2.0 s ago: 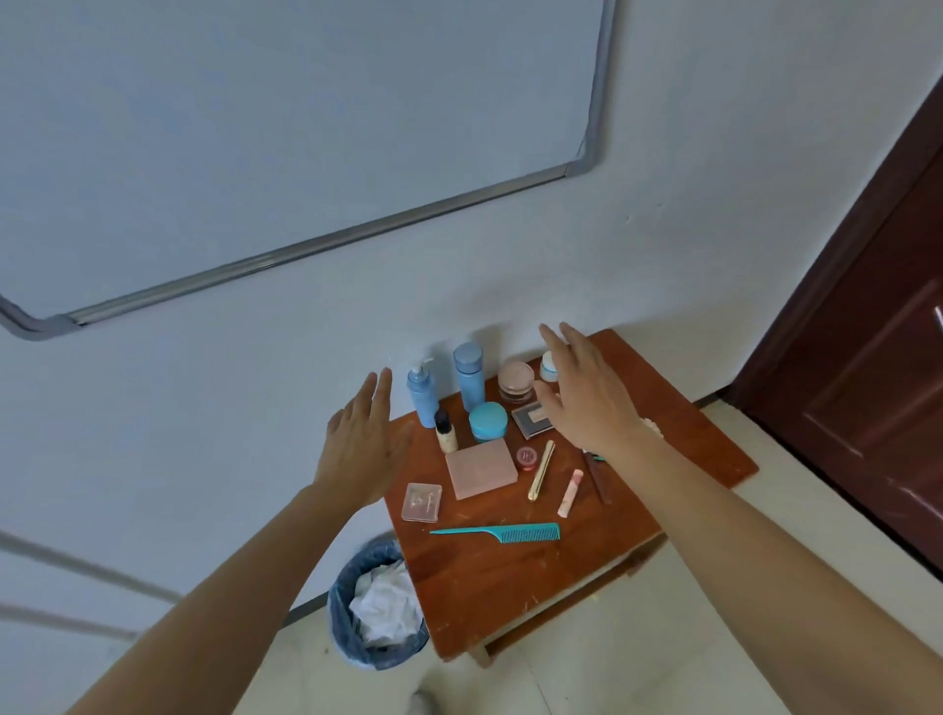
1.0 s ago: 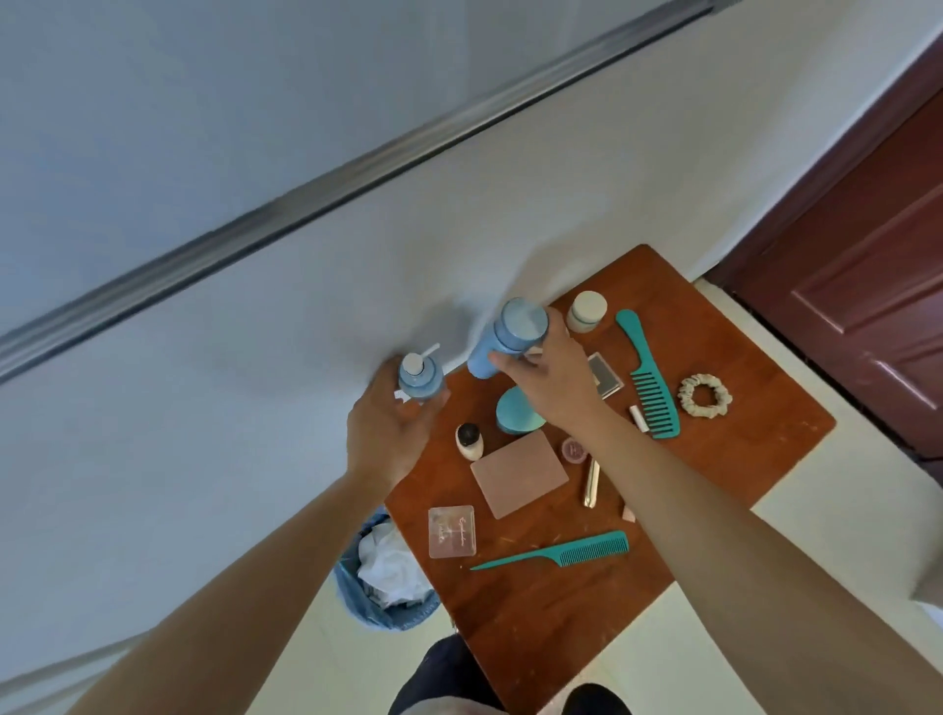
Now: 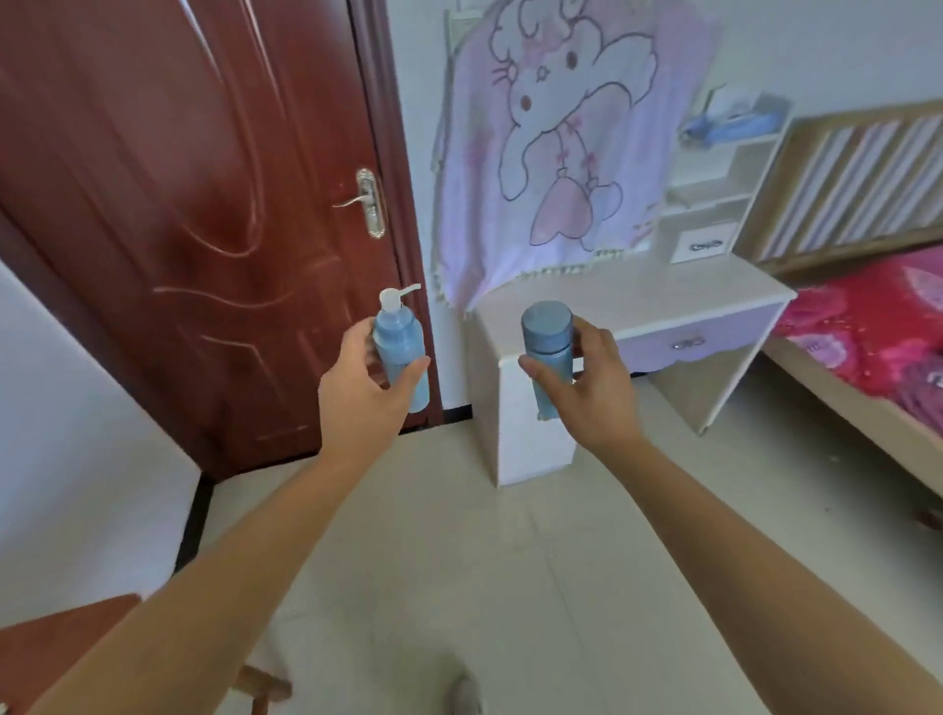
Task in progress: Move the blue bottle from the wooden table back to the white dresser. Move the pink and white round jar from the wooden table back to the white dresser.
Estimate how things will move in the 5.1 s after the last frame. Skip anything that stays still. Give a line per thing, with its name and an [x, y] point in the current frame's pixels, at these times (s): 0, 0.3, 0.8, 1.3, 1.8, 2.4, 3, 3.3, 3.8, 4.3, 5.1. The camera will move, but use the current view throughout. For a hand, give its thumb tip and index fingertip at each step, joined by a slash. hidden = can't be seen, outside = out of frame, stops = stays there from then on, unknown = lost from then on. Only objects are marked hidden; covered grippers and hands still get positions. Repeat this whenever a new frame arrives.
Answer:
blue pump bottle: [401, 351] [544, 280] [675, 212] [669, 201] [641, 239] [637, 251] stops
blue cylindrical capped bottle: [550, 357] [632, 312] [745, 234] [729, 208] [669, 234] [661, 244] stops
left hand: [423, 359]/[387, 325] [565, 279]/[542, 251] [696, 205]/[678, 188] [687, 194]/[676, 176] [656, 232]/[644, 221] [652, 241]/[643, 232] [650, 223]/[626, 222] [630, 209]/[605, 201] [621, 262]/[588, 235] [427, 513]/[349, 544] outside
right hand: [529, 358]/[561, 320] [617, 304]/[644, 281] [739, 212]/[764, 206] [726, 195]/[741, 185] [667, 224]/[676, 217] [666, 234]/[670, 225] [681, 223]/[676, 213] [648, 208]/[634, 193] [563, 248]/[530, 206] [393, 430]/[327, 386] outside

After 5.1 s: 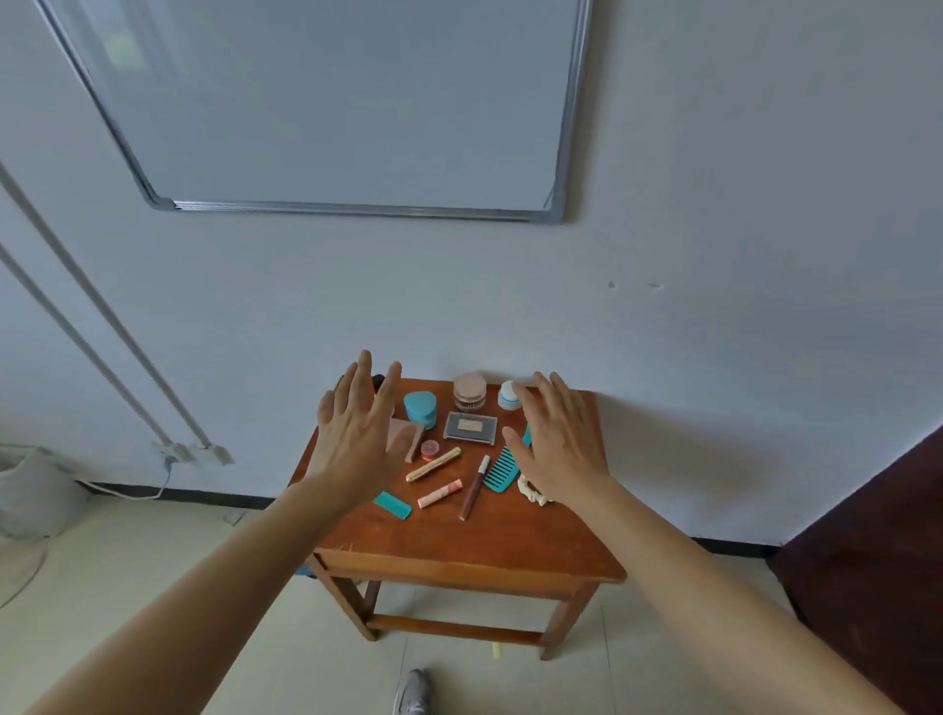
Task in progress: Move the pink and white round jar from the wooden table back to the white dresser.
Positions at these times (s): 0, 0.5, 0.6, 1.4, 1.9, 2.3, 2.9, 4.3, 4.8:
pink round jar: [470, 391] [470, 391] [470, 391] [478, 345] [615, 315] outside hidden hidden hidden
small white round jar: [510, 395] [510, 395] [510, 395] [540, 363] [737, 399] hidden hidden hidden hidden
left hand: [416, 418]/[394, 358] [449, 377]/[443, 341] [458, 379]/[453, 349] [487, 353]/[478, 325] [618, 341]/[624, 290] outside unknown
right hand: [507, 427]/[520, 385] [498, 381]/[506, 360] [502, 385]/[511, 364] [530, 365]/[540, 349] [704, 394]/[743, 383] unknown

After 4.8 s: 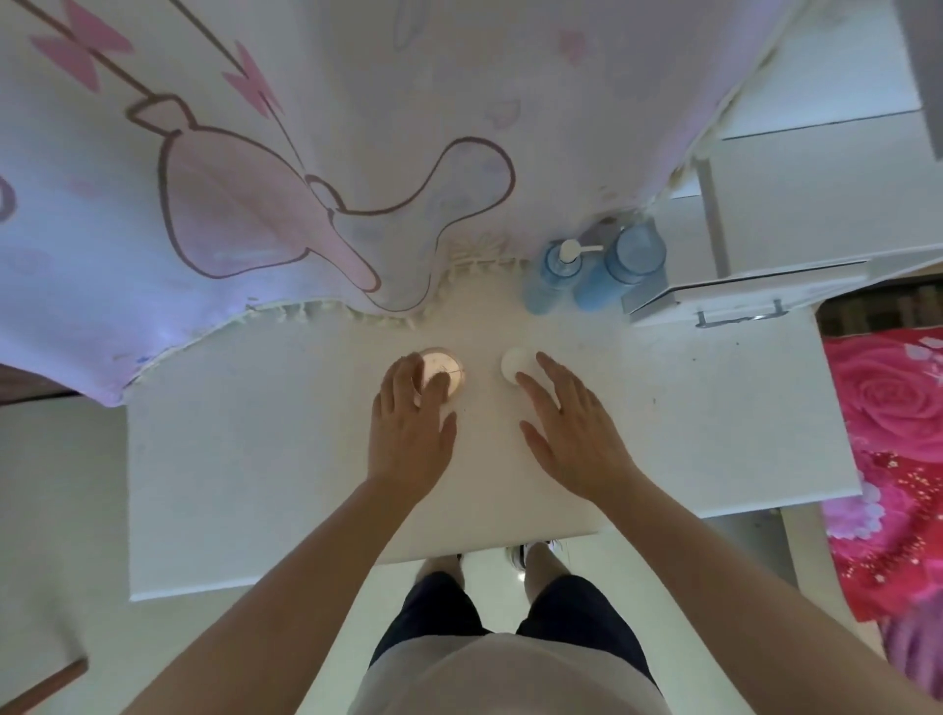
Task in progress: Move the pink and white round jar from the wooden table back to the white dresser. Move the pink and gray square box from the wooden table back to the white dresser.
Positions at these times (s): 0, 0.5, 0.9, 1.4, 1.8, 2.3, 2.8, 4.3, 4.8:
pink round jar: [441, 374] [437, 302] stops
small white round jar: [520, 366] [491, 291] stops
left hand: [447, 423]/[436, 384] [446, 381]/[435, 310] [425, 406]/[401, 351] outside unknown
right hand: [528, 426]/[528, 377] [510, 365]/[487, 300] [510, 370]/[507, 323] [3, 618]/outside unknown

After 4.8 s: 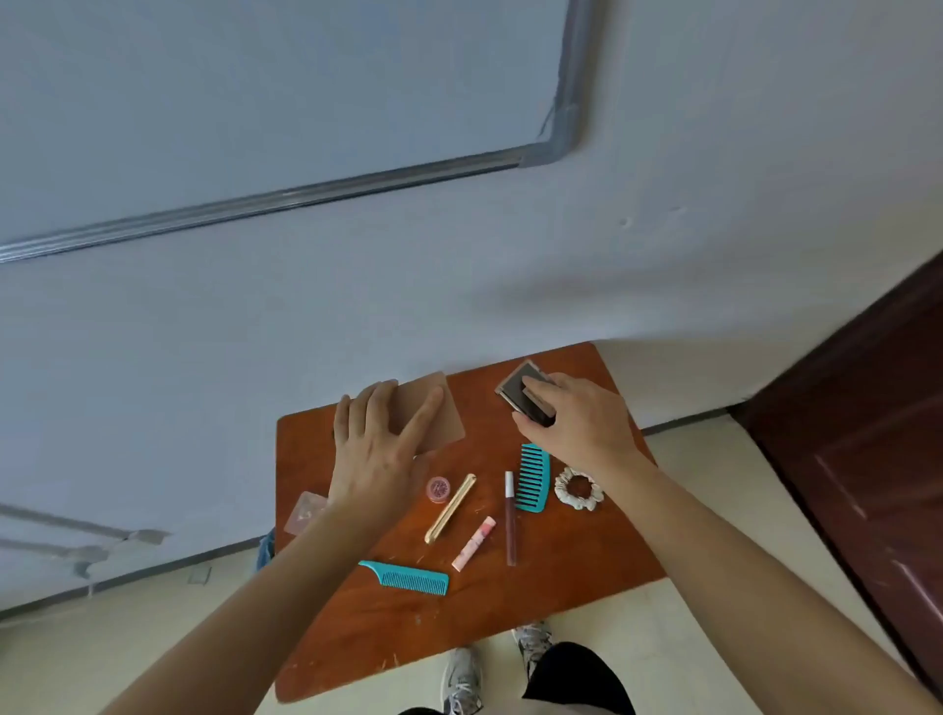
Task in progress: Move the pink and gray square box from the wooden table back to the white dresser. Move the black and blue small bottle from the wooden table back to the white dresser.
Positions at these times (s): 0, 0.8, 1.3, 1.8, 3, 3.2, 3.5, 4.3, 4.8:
pink square box: [427, 411] outside hidden hidden hidden hidden hidden hidden hidden
left hand: [435, 453]/[431, 386] outside unknown
right hand: [515, 414]/[527, 384] outside unknown

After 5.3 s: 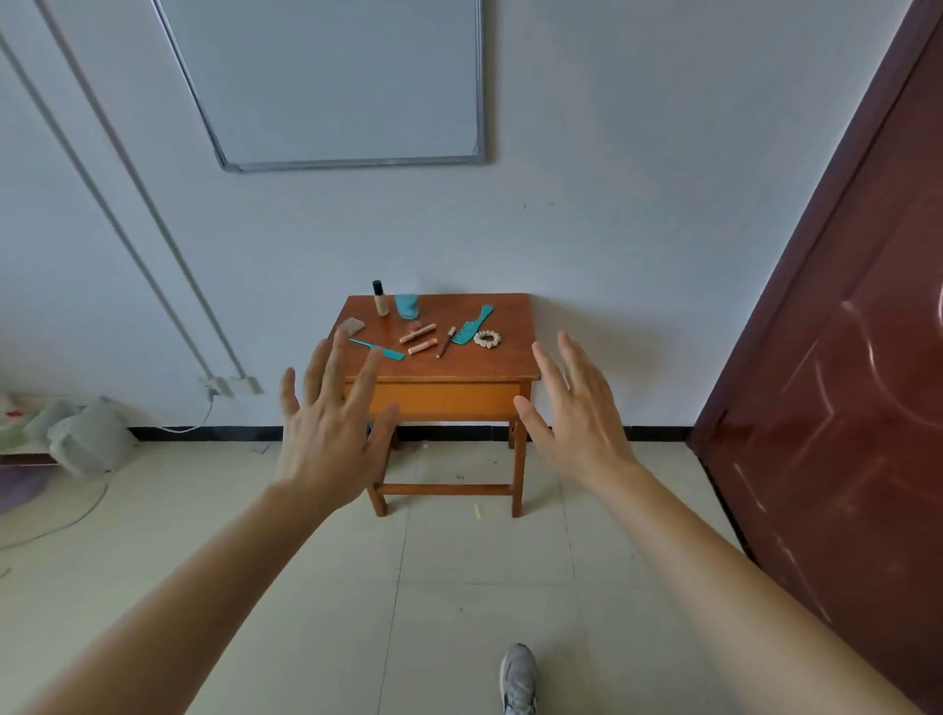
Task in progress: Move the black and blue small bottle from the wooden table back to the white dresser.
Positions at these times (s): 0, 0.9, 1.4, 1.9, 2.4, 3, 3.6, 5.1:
small black-capped beige bottle: [380, 298] [380, 298] [380, 298] [382, 294] [406, 236] [532, 262] [801, 550] outside
small turquoise jar: [407, 305] [407, 305] [407, 305] [411, 305] [458, 252] [552, 305] outside outside
left hand: [394, 402]/[374, 350] [374, 247]/[358, 224] [378, 286]/[365, 276] [390, 294]/[384, 292] [409, 242]/[404, 238] [523, 271]/[539, 260] [771, 546]/[827, 548] outside
right hand: [520, 394]/[543, 342] [425, 247]/[429, 219] [404, 284]/[402, 262] [409, 304]/[408, 291] [445, 252]/[455, 239] [531, 299]/[558, 290] [773, 695]/outside outside

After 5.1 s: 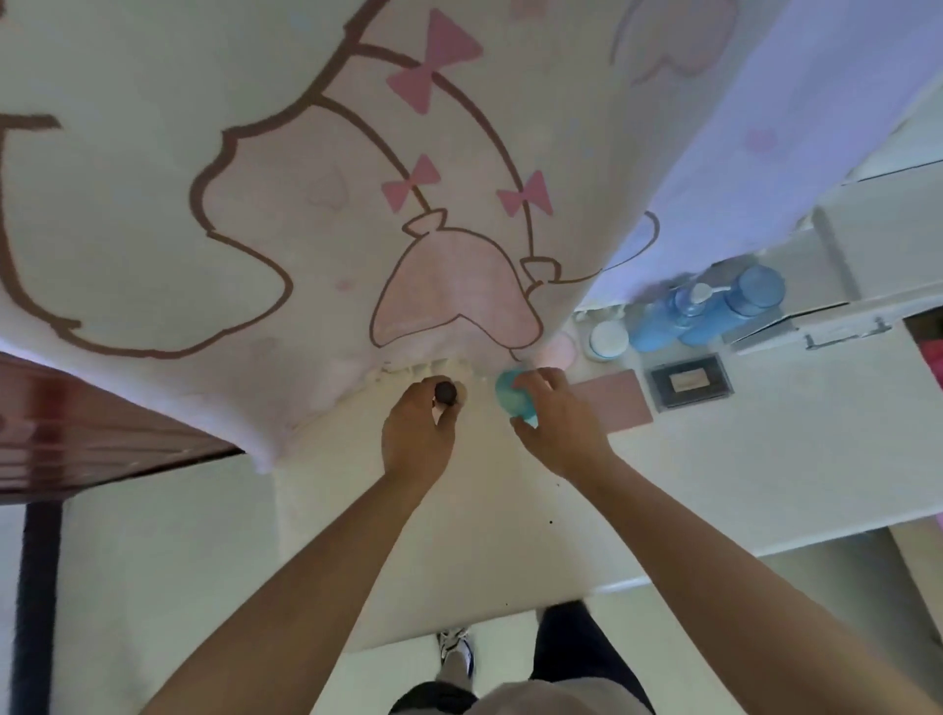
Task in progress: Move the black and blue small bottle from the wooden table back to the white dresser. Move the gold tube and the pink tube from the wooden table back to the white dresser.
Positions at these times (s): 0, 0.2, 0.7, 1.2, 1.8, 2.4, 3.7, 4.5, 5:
left hand: [455, 402]/[446, 386] [460, 393]/[449, 380] [387, 450]/[371, 408] outside unknown
right hand: [517, 422]/[520, 387] [520, 427]/[515, 387] [498, 443]/[507, 405] [91, 586]/[56, 533] unknown

